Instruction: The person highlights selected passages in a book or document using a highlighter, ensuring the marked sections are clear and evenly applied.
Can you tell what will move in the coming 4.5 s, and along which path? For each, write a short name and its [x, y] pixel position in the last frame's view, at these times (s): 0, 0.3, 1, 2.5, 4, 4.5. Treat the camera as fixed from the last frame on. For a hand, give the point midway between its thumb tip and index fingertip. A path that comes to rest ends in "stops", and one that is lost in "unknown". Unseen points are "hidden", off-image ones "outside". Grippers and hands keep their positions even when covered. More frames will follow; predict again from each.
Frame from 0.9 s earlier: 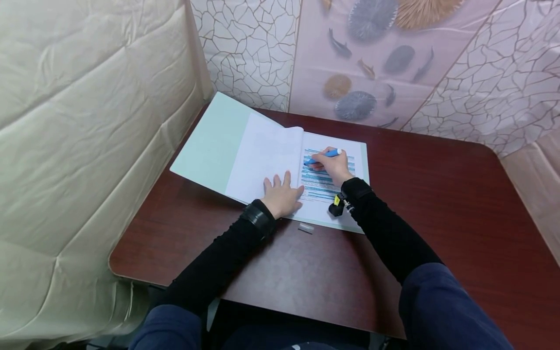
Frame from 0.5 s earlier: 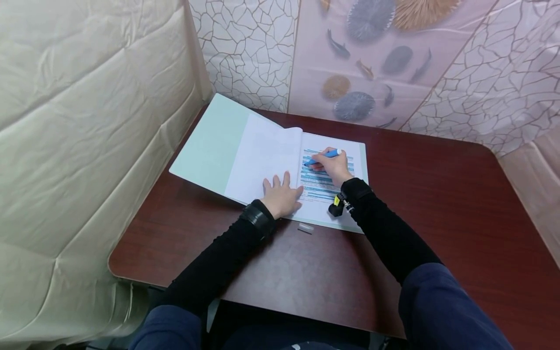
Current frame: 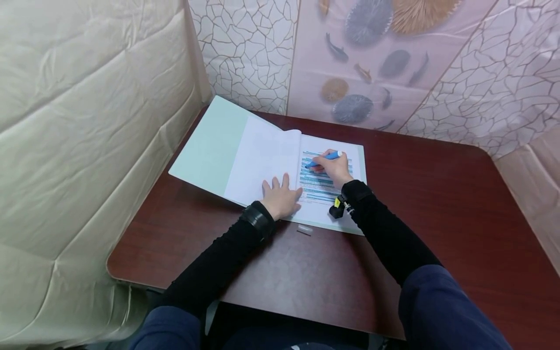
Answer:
blue highlighter: [325, 159] [326, 160] [329, 160] [332, 160] [335, 161] [337, 160]
right hand: [322, 159] [324, 159] [326, 159] [330, 159] stops

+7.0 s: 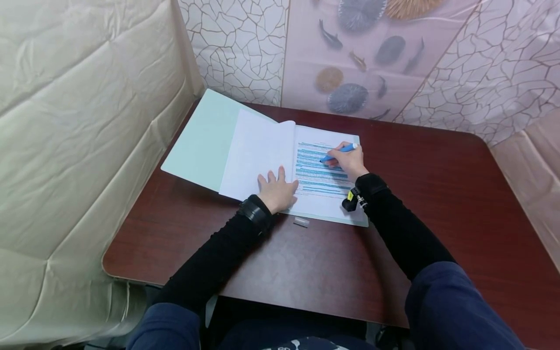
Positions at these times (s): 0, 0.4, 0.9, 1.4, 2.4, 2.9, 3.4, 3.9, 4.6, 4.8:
blue highlighter: [338, 154] [339, 153] [339, 153] [341, 154] [342, 154] [343, 154] [345, 154] stops
right hand: [336, 153] [336, 153] [337, 153] [338, 153] [340, 153] [341, 154] [343, 154] stops

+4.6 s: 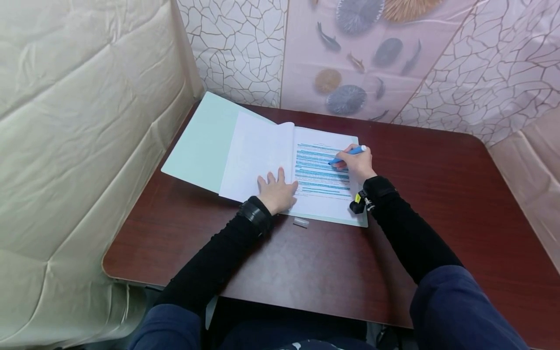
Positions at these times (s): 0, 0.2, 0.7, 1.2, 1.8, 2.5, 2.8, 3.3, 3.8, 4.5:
blue highlighter: [347, 156] [348, 156] [349, 156] [351, 155] [354, 156] [355, 156] [357, 157] [359, 157] stops
right hand: [345, 155] [346, 155] [347, 155] [348, 156] [350, 156] [352, 156] [353, 156] [355, 156] stops

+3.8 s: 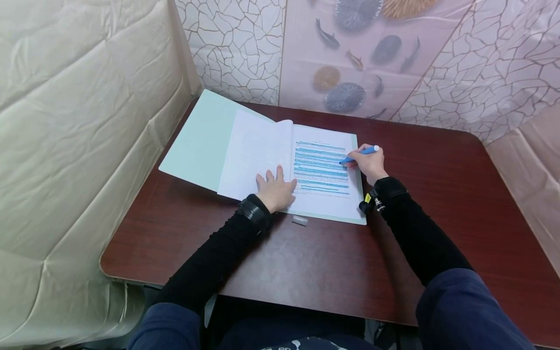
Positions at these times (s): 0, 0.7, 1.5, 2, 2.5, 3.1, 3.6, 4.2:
blue highlighter: [359, 155] [361, 155] [363, 156] [364, 155] [366, 156] [367, 157] [354, 151] [321, 146]
right hand: [355, 155] [357, 155] [359, 155] [360, 155] [361, 155] [362, 155] [349, 149] [319, 144]

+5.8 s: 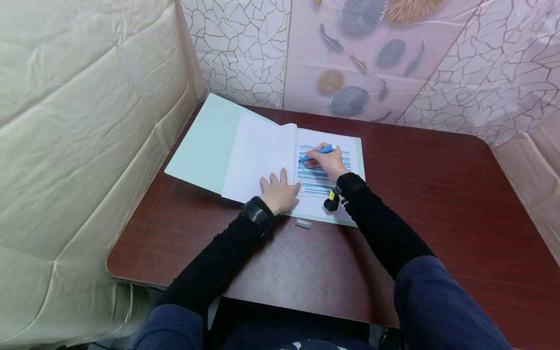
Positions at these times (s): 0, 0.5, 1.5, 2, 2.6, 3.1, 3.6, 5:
blue highlighter: [318, 154] [318, 154] [320, 153] [321, 154] [323, 154] [324, 155] [326, 155] [330, 156]
right hand: [315, 153] [315, 154] [316, 154] [317, 155] [319, 155] [321, 156] [323, 156] [327, 156]

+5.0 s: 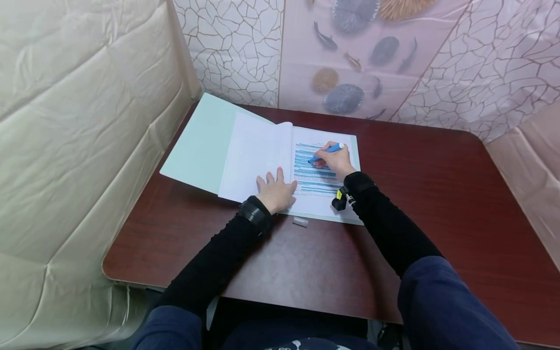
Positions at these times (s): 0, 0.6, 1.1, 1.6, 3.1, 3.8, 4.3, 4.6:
blue highlighter: [326, 154] [329, 154] [329, 154] [332, 154] [335, 154] stops
right hand: [322, 154] [325, 154] [326, 155] [328, 155] [332, 155] [334, 155] stops

